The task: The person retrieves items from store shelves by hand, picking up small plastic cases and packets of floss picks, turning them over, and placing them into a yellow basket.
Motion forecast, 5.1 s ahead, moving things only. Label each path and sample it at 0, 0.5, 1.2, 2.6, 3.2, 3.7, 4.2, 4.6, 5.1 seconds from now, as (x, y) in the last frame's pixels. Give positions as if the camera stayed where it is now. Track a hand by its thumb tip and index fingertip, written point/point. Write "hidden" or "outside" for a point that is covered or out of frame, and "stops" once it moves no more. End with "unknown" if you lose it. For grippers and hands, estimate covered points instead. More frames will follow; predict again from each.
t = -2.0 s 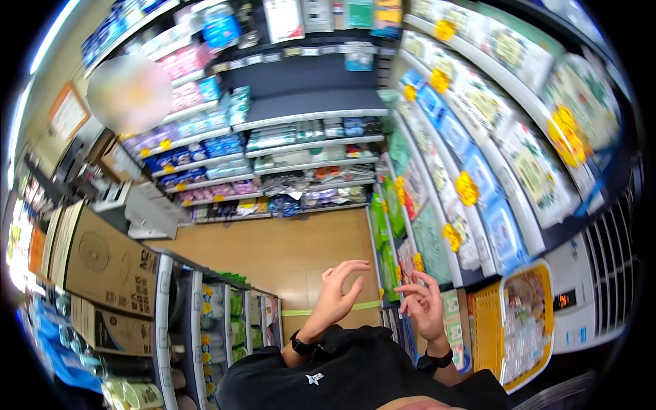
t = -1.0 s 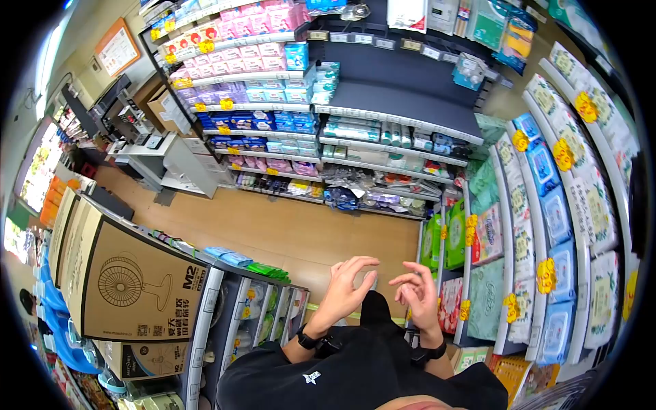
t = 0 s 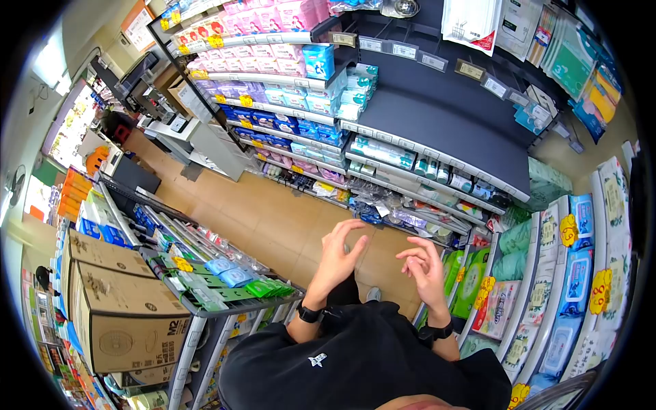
white and teal floss pick packet: (350, 111) (350, 111) (350, 111) (364, 94) (363, 93) (363, 95) (360, 98) (360, 102) (354, 106)
left hand: (364, 239)/(362, 226) (337, 148)/(333, 138) (351, 120)/(339, 105) (353, 105)/(349, 98) (344, 107)/(344, 100) (342, 107)/(347, 96) (341, 105)/(345, 100) (345, 113)/(347, 106) (351, 121)/(358, 110)
right hand: (409, 258)/(410, 238) (376, 176)/(380, 162) (362, 155)/(366, 147) (364, 115)/(375, 105) (364, 120)/(377, 104) (371, 121)/(380, 105) (369, 123)/(378, 107) (367, 124)/(378, 109) (348, 124)/(360, 112)

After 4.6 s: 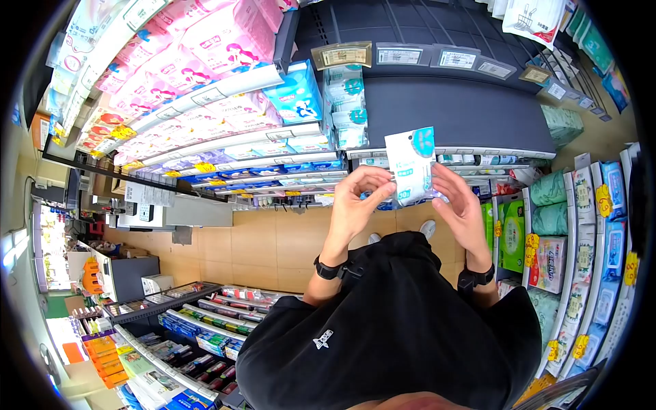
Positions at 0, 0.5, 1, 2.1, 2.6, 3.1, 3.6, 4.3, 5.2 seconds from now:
white and teal floss pick packet: (411, 165) (405, 176) (403, 177) (410, 176) (405, 174) (402, 174) (398, 189) (396, 177) (411, 200)
left hand: (393, 189)/(389, 172) (417, 210)/(403, 169) (403, 200)/(389, 171) (384, 191)/(384, 177) (382, 190)/(381, 176) (387, 188)/(384, 174) (398, 197)/(382, 173) (382, 191)/(373, 172) (394, 209)/(388, 198)
right hand: (435, 202)/(438, 166) (414, 216)/(414, 179) (420, 206)/(423, 178) (435, 193)/(437, 179) (435, 193)/(439, 173) (424, 195)/(429, 172) (406, 215)/(408, 185) (418, 204)/(416, 183) (432, 216)/(431, 205)

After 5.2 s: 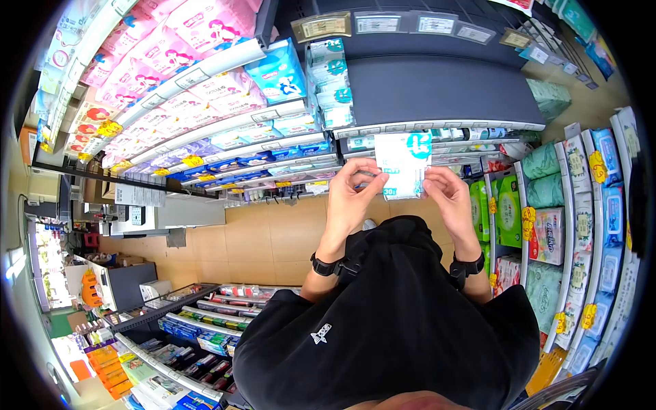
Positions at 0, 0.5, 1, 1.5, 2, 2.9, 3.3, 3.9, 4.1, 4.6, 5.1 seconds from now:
white and teal floss pick packet: (403, 165) (469, 205) (515, 289) (517, 336) (514, 371) (525, 403) (542, 385) (567, 356) stops
left hand: (386, 177)/(379, 167) (473, 217)/(469, 210) (531, 307)/(529, 302) (533, 354)/(533, 349) (530, 385)/(531, 381) (537, 407)/(540, 405) (551, 394)/(557, 389) (567, 375)/(573, 368) (562, 381)/(568, 373) (550, 398)/(555, 394) outside/(520, 408)
right hand: (425, 183)/(423, 171) (498, 238)/(500, 226) (531, 328)/(535, 320) (523, 372)/(528, 367) (513, 404)/(517, 402) outside (539, 408)/(542, 406) (555, 389)/(559, 384) (551, 395)/(556, 390) (544, 409)/(551, 401) outside/(535, 408)

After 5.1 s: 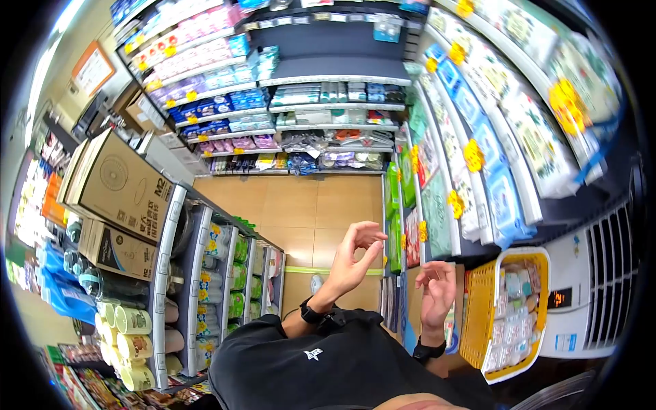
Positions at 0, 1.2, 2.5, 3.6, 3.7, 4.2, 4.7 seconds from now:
left hand: (379, 245)/(376, 226) (242, 152)/(236, 144) (260, 83)/(254, 82) (269, 77)/(257, 75) (269, 77)/(256, 74) (269, 77)/(256, 75) (270, 75)/(261, 73)
right hand: (432, 281)/(434, 263) (284, 147)/(285, 139) (288, 77)/(288, 73) (270, 72)/(275, 72) (269, 73)/(275, 73) (268, 73)/(273, 73) (272, 69)/(273, 69)

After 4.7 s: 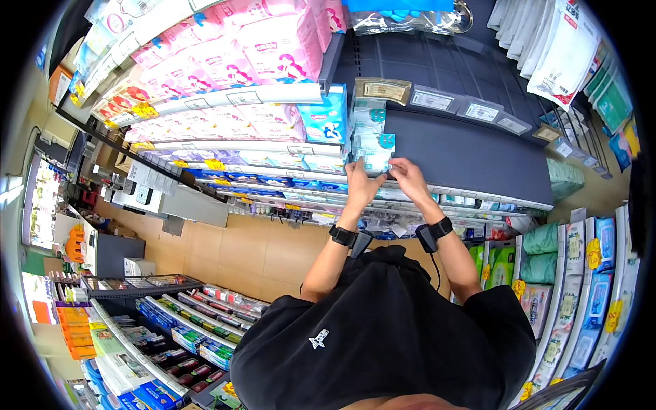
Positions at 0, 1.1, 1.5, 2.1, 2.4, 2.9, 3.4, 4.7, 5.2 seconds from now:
white and teal floss pick packet: (377, 153) (439, 203) (476, 268) (483, 348) (487, 358) (487, 364) (483, 368) stops
left hand: (385, 178)/(361, 159) (418, 204)/(415, 201) (458, 265)/(457, 258) (468, 344)/(469, 339) (472, 356)/(473, 350) (475, 369)/(475, 350) (478, 381)/(481, 352) (469, 366)/(470, 354) (468, 363)/(470, 351)
right hand: (392, 170)/(390, 162) (462, 233)/(460, 215) (492, 295)/(492, 277) (493, 361)/(494, 349) (495, 370)/(495, 358) (481, 380)/(491, 362) (471, 391)/(480, 369) (482, 377)/(485, 367) (483, 376)/(486, 366)

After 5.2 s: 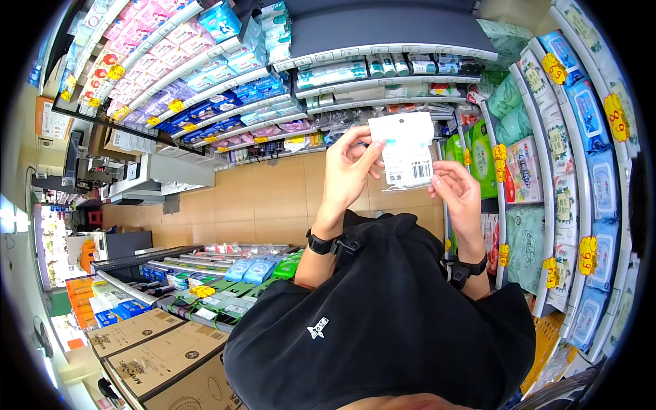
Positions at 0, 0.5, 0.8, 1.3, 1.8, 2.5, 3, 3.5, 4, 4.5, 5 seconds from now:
white and teal floss pick packet: (404, 151) (406, 151) (405, 154) (419, 158) (405, 162) (407, 187) (431, 267) (447, 333) (489, 355) (534, 374) (564, 362)
left hand: (382, 142)/(380, 132) (388, 145)/(386, 136) (401, 153)/(396, 139) (411, 166)/(401, 145) (388, 164)/(383, 164) (383, 188)/(386, 194) (410, 268)/(409, 269) (432, 332)/(430, 331) (485, 350)/(480, 349) (533, 372)/(533, 367) (560, 362)/(566, 354)
right hand: (434, 179)/(432, 165) (429, 180)/(438, 152) (409, 192)/(421, 155) (436, 177)/(423, 156) (431, 166)/(411, 167) (431, 196)/(412, 197) (449, 276)/(432, 270) (457, 341)/(447, 334) (487, 371)/(493, 361) (523, 388)/(529, 383) (553, 374)/(557, 372)

